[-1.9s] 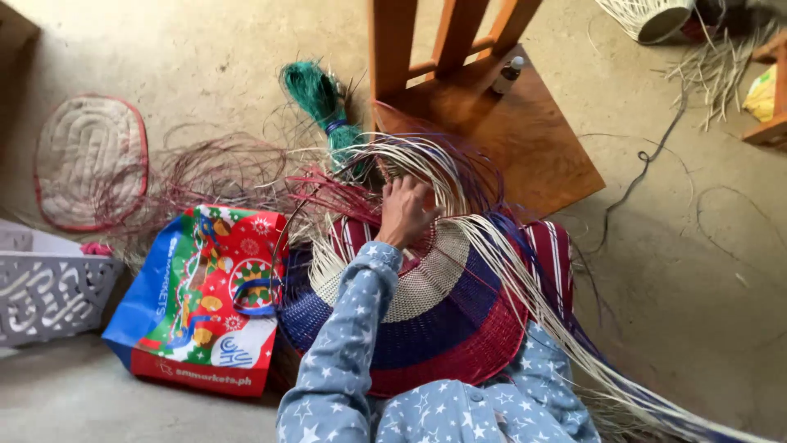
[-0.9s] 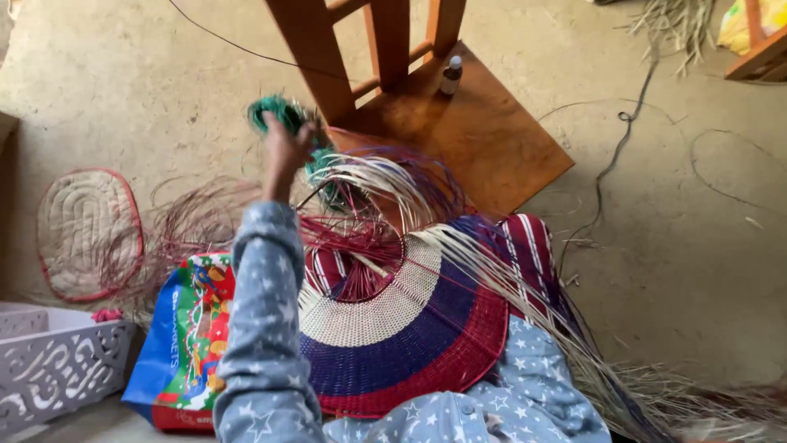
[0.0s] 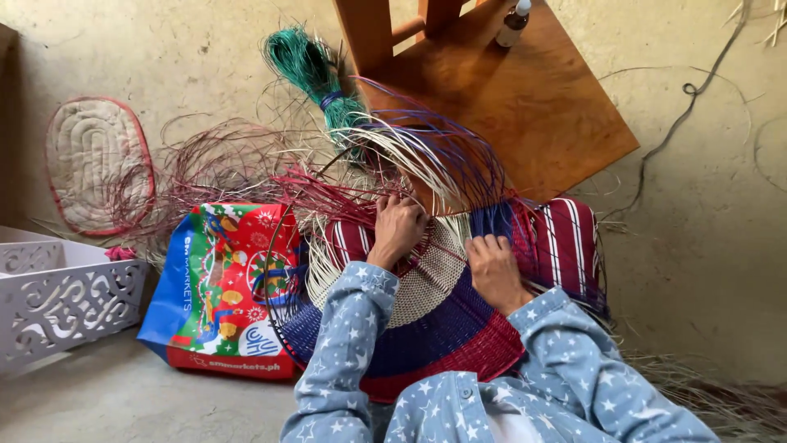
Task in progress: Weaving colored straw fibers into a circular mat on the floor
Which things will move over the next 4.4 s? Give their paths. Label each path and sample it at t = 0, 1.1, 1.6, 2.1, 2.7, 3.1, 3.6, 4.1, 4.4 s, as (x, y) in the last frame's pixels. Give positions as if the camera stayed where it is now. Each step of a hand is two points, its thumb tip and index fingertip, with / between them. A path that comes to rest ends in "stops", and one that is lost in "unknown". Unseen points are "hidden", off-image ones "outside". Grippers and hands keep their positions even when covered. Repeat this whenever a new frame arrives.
round red, blue and cream woven straw mat: (412, 295) (421, 289) (426, 290) (425, 286) (416, 281) (421, 286) (463, 276) (470, 279) (473, 270)
left hand: (427, 218)/(421, 217) (421, 212)/(417, 204) (426, 218)/(422, 218) (426, 210)/(424, 208) (425, 213)/(419, 211) (429, 220)/(421, 217) (466, 214)/(460, 213) (470, 216)/(468, 217) (474, 211)/(472, 216)
right hand: (474, 258)/(467, 241) (527, 192)/(527, 182) (435, 211)/(435, 209) (443, 208)/(439, 204) (438, 195)/(432, 191) (520, 197)/(525, 211) (567, 209)/(570, 207) (582, 283)/(585, 277) (614, 327)/(616, 320)

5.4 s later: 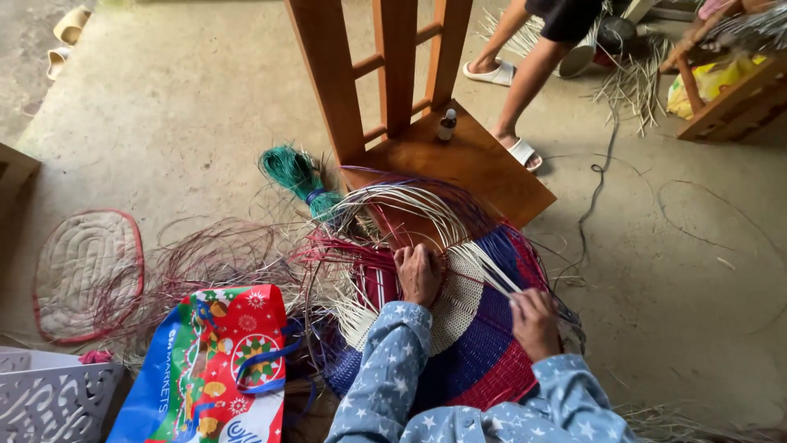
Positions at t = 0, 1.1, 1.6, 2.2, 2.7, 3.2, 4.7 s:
round red, blue and cream woven straw mat: (443, 314) (434, 317) (434, 315) (441, 312) (436, 310) (448, 305) (469, 308)
left hand: (436, 251)/(430, 256) (435, 257)/(431, 254) (413, 262)/(411, 260) (331, 303)/(327, 301) (312, 327)/(308, 326) (320, 331)/(319, 332) (354, 362)/(362, 358)
right hand: (509, 301)/(509, 295) (520, 310)/(525, 312) (520, 308)/(526, 311) (520, 308)/(524, 309) (517, 307)/(523, 308) (546, 290)/(555, 286) (359, 352)/(352, 349)

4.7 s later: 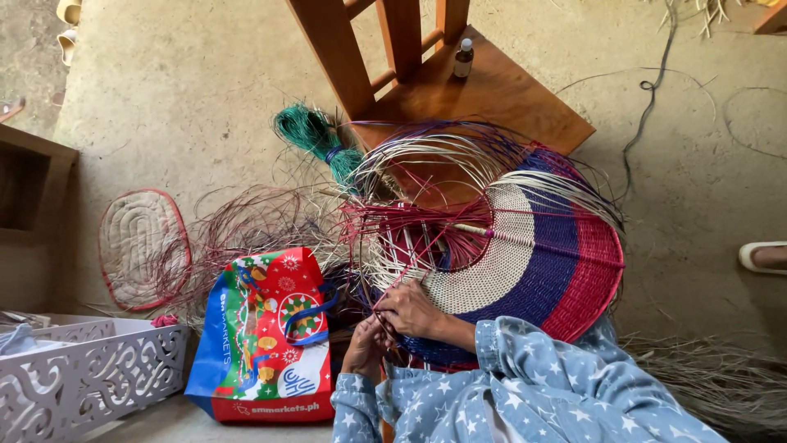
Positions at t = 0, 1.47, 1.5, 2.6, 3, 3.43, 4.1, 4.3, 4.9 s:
round red, blue and cream woven straw mat: (492, 258) (439, 264) (439, 263) (427, 282) (419, 286) (409, 289) (433, 280) (432, 281) (426, 282)
left hand: (380, 321)/(388, 316) (304, 241)/(309, 231) (302, 241)/(307, 232) (294, 242)/(290, 234) (292, 250)/(283, 233) (279, 239)/(295, 239) (307, 249)/(319, 247) (310, 254)/(324, 258) (299, 256)/(316, 259)
right hand: (382, 311)/(377, 309) (361, 335)/(372, 335) (361, 336)/(372, 336) (403, 300)/(412, 307) (393, 274)/(402, 288) (340, 248)/(311, 262) (322, 258)/(310, 247) (319, 263)/(303, 251) (328, 274)/(331, 280)

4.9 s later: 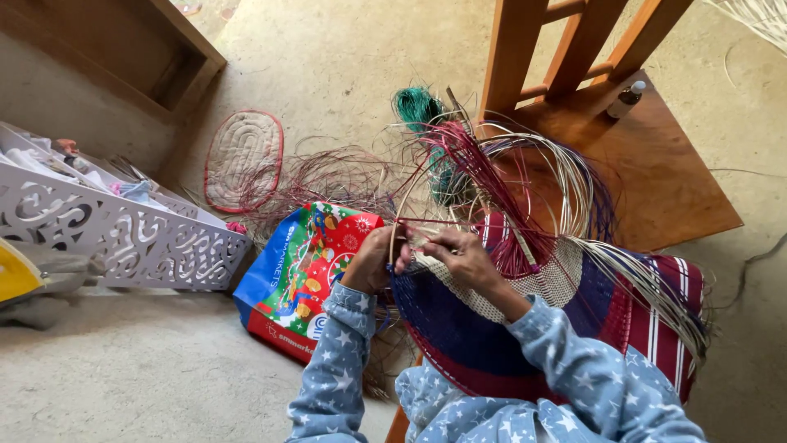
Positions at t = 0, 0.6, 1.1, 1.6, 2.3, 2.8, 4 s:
round red, blue and cream woven straw mat: (510, 293) (506, 304) (504, 299) (505, 293) (497, 312) (529, 356) (533, 351)
left hand: (399, 223)/(411, 233) (423, 223)/(419, 209) (408, 215)/(407, 216) (399, 224)/(402, 229) (406, 230)/(416, 223) (456, 279)/(463, 258) (485, 296)/(485, 263)
right hand: (423, 249)/(423, 255) (419, 191)/(411, 212) (431, 164)/(410, 179) (424, 220)/(419, 222) (428, 229)/(433, 235) (706, 221)/(669, 244) (502, 269)/(502, 270)

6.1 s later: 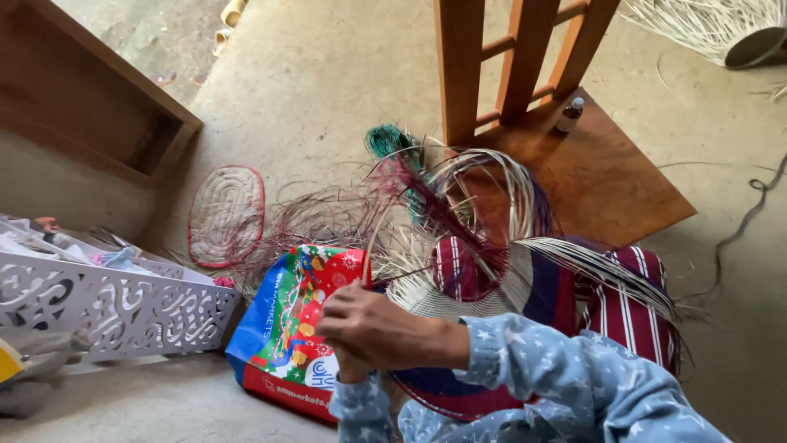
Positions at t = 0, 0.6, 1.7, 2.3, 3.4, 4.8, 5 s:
round red, blue and cream woven straw mat: (473, 310) (463, 303) (382, 265) (507, 281) (534, 333) (538, 342) (535, 341)
left hand: (362, 286)/(367, 288) (335, 291)/(346, 301) (242, 332)/(252, 326) (383, 349)/(383, 349) (412, 276)/(406, 276) (568, 296)/(556, 289) (557, 298)/(551, 299)
right hand: (326, 336)/(332, 332) (553, 253)/(569, 238) (488, 217)/(482, 193) (632, 225)/(613, 203) outside (546, 348)/(550, 350) (536, 357)/(540, 354)

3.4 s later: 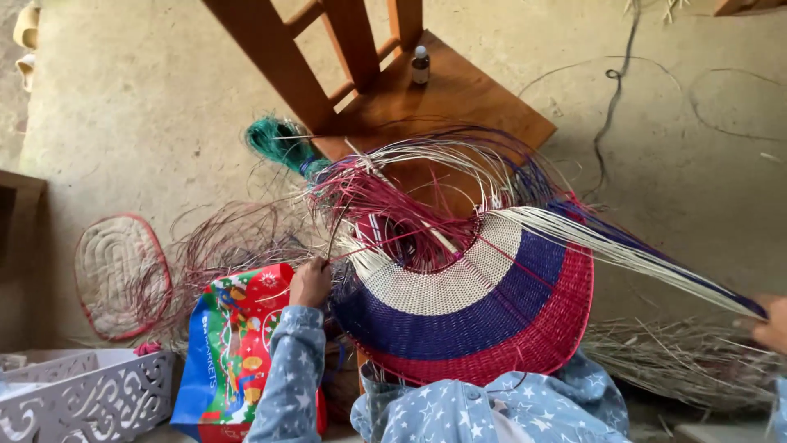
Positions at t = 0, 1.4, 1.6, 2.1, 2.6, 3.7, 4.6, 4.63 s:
round red, blue and cream woven straw mat: (461, 271) (459, 283) (457, 283) (457, 297) (454, 303) (451, 298) (441, 294) (442, 295)
left hand: (329, 266)/(324, 267) (476, 227)/(464, 224) (467, 233)/(463, 235) (471, 238)/(471, 237) (472, 240)/(477, 235) (474, 242)/(467, 235) (463, 238)/(463, 238) (462, 239)/(462, 238)
right hand: (736, 320)/(750, 318) (463, 289)/(466, 289) (458, 300)/(459, 296) (482, 237)/(482, 236) (489, 226)/(489, 226) (495, 238)/(488, 231) (492, 217)/(491, 211) (498, 215)/(497, 209)

